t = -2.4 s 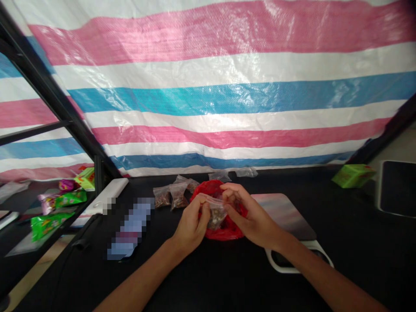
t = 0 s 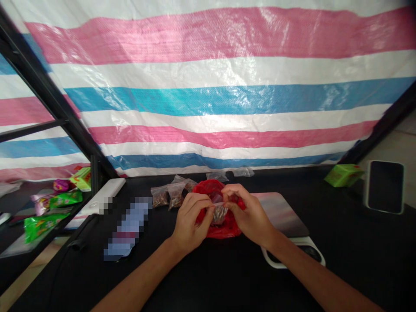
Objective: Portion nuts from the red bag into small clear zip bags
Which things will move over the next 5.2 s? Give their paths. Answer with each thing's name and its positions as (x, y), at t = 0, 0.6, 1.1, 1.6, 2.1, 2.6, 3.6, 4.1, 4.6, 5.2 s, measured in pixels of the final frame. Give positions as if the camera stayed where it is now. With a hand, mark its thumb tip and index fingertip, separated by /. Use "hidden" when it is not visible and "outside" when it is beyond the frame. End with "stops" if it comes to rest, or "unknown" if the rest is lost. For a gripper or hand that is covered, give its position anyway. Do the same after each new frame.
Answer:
small clear zip bag: (219, 213) (217, 218) (167, 181) (164, 183) hidden hidden (173, 188) stops
small clear zip bag: (242, 172) (242, 172) (242, 172) (242, 172) (242, 172) (245, 175) (204, 194) (188, 192) (224, 237) (218, 220)
red plastic bag of nuts: (218, 214) (218, 214) (218, 214) (218, 214) (218, 214) (218, 214) (218, 214) (218, 214) (232, 209) (232, 216)
small clear plastic scoop cup: hidden hidden (217, 200) (217, 200) (217, 200) (217, 200) (217, 200) (217, 200) (217, 200) (236, 205)
left hand: (210, 208)/(214, 207) (212, 211)/(214, 212) (167, 180)/(161, 173) (171, 178)/(154, 170) (179, 183)/(173, 175) (183, 188)/(177, 179) (205, 197)/(203, 183) (185, 189)/(190, 185) (232, 253)/(229, 234) (229, 232)/(217, 221)
right hand: (225, 199)/(222, 194) (219, 212)/(214, 202) (225, 201)/(219, 199) (246, 184)/(244, 174) (253, 177)/(249, 176) (257, 174)/(252, 173) (236, 193)/(217, 199) (233, 200)/(222, 189) (256, 186)/(253, 191) (245, 204)/(232, 205)

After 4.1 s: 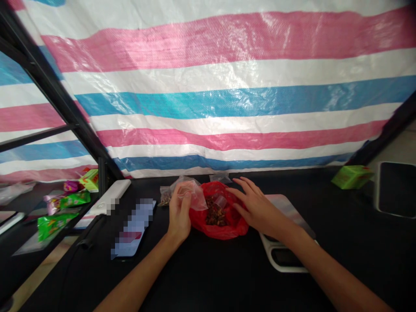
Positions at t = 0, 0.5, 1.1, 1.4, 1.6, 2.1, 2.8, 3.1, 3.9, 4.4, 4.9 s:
small clear zip bag: (192, 194) (227, 239) (221, 222) (223, 226) (217, 218) (208, 209) (206, 205) (203, 201) (214, 212) (218, 213) (203, 206)
red plastic bag of nuts: (219, 212) (234, 211) (236, 218) (236, 218) (236, 218) (236, 218) (234, 219) (238, 223) stops
small clear plastic scoop cup: (221, 202) (221, 202) (240, 207) (239, 214) (239, 214) (233, 215) (228, 211) (226, 204) (223, 208) (225, 212) (239, 212)
left hand: (189, 191)/(193, 187) (236, 255)/(233, 236) (233, 234)/(221, 223) (233, 231)/(222, 224) (224, 220)/(221, 217) (215, 212)/(208, 207) (218, 206)/(207, 202) (212, 201)/(200, 194) (227, 219)/(221, 205) (229, 221)/(222, 209) (212, 201)/(207, 201)
right hand: (236, 202)/(225, 191) (260, 188)/(257, 193) (249, 206)/(235, 206) (248, 216)/(233, 212) (245, 218)/(233, 217) (238, 221)/(234, 215) (233, 218)/(228, 210) (234, 209)/(230, 202) (230, 210)/(220, 205) (229, 216)/(224, 214) (248, 209)/(234, 208)

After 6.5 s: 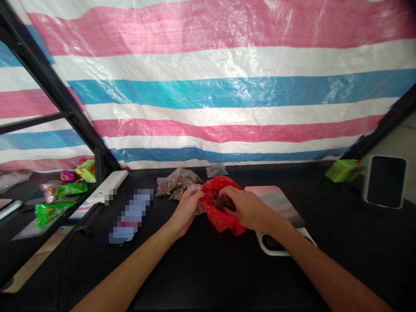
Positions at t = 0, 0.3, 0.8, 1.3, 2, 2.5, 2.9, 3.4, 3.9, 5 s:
small clear zip bag: hidden (196, 188) (208, 199) (207, 200) (199, 194) (192, 189) (191, 191) (200, 195) (201, 194) (207, 204)
red plastic bag of nuts: (223, 207) (226, 214) (226, 214) (226, 214) (232, 213) (225, 203) (224, 205) (227, 211) (225, 215) (231, 219)
small clear plastic scoop cup: (224, 200) (220, 196) (218, 194) (216, 197) (230, 184) (232, 176) (232, 187) (230, 197) (224, 198) (214, 201)
right hand: (227, 209)/(222, 203) (227, 201)/(223, 191) (225, 200)/(213, 190) (225, 199)/(213, 194) (237, 187)/(228, 179) (237, 182)/(230, 174) (236, 188)/(232, 185) (234, 198)/(228, 195) (225, 205)/(221, 194) (219, 207)/(206, 195)

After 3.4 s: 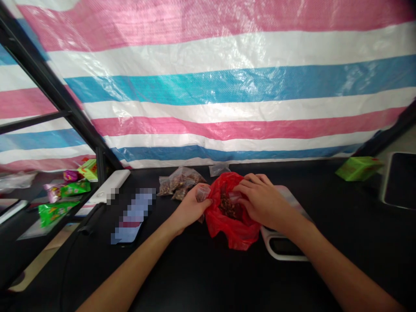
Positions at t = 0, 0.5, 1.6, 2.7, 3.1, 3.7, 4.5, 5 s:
small clear zip bag: (202, 195) (204, 194) (210, 205) (209, 202) (201, 198) (200, 199) (209, 203) (210, 206)
red plastic bag of nuts: (231, 212) (229, 217) (235, 220) (235, 220) (232, 217) stops
small clear plastic scoop cup: (234, 197) (228, 198) (217, 202) (233, 205) (228, 205) (226, 208) (224, 196) (220, 200)
left hand: (214, 200)/(212, 192) (216, 200)/(216, 187) (218, 206)/(216, 201) (220, 210)/(212, 201) (219, 203)/(206, 192) (211, 207)/(205, 194) (216, 203)/(215, 199) (224, 207)/(222, 201)
right hand: (238, 198)/(232, 194) (229, 205)/(225, 194) (223, 208)/(209, 195) (241, 206)/(232, 205) (235, 212)/(225, 198) (233, 215)/(229, 206) (229, 205)/(223, 196) (228, 206)/(216, 191)

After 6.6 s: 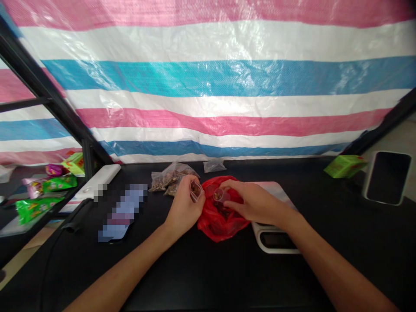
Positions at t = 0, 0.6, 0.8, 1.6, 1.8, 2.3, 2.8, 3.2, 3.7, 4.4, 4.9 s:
small clear zip bag: (195, 191) (204, 201) (205, 201) (203, 204) (197, 206) (198, 195) (205, 199) (194, 197) (204, 198) (208, 196) (266, 191)
small clear plastic scoop cup: (221, 195) (213, 194) (210, 194) (222, 199) (222, 198) (220, 192) (213, 191) (225, 184) (222, 199) stops
left hand: (203, 191)/(200, 186) (219, 201)/(214, 195) (218, 200)/(214, 195) (214, 210)/(207, 198) (208, 206)/(204, 196) (208, 200)/(204, 191) (218, 200)/(215, 192) (201, 182)/(196, 182) (203, 180)/(205, 182) (206, 205)/(204, 174) (203, 188)/(203, 180)
right hand: (226, 202)/(218, 191) (225, 197)/(209, 193) (228, 196)/(207, 192) (225, 203)/(217, 196) (227, 201)/(219, 196) (227, 196)/(220, 189) (223, 196)/(209, 188) (230, 190)/(222, 181) (207, 215)/(206, 186) (213, 204)/(208, 182) (260, 186)/(253, 178)

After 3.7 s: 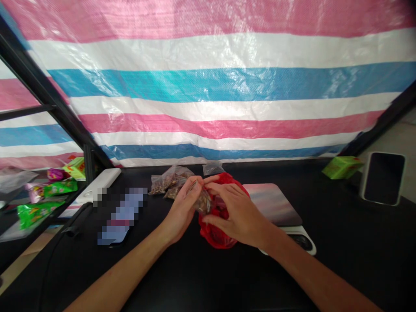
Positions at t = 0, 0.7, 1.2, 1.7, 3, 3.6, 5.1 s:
small clear zip bag: (202, 199) (206, 198) (264, 193) (268, 199) (266, 199) (234, 183) (209, 199)
left hand: (201, 182)/(204, 184) (204, 207)/(203, 177) (202, 190)/(202, 183) (200, 188)/(204, 187) (191, 181)/(196, 184) (214, 204)/(216, 200) (207, 189)/(211, 195)
right hand: (206, 217)/(204, 189) (212, 206)/(207, 184) (258, 188)/(252, 180) (253, 179)/(254, 178) (256, 198)/(253, 179) (239, 183)/(246, 183) (222, 190)/(220, 184)

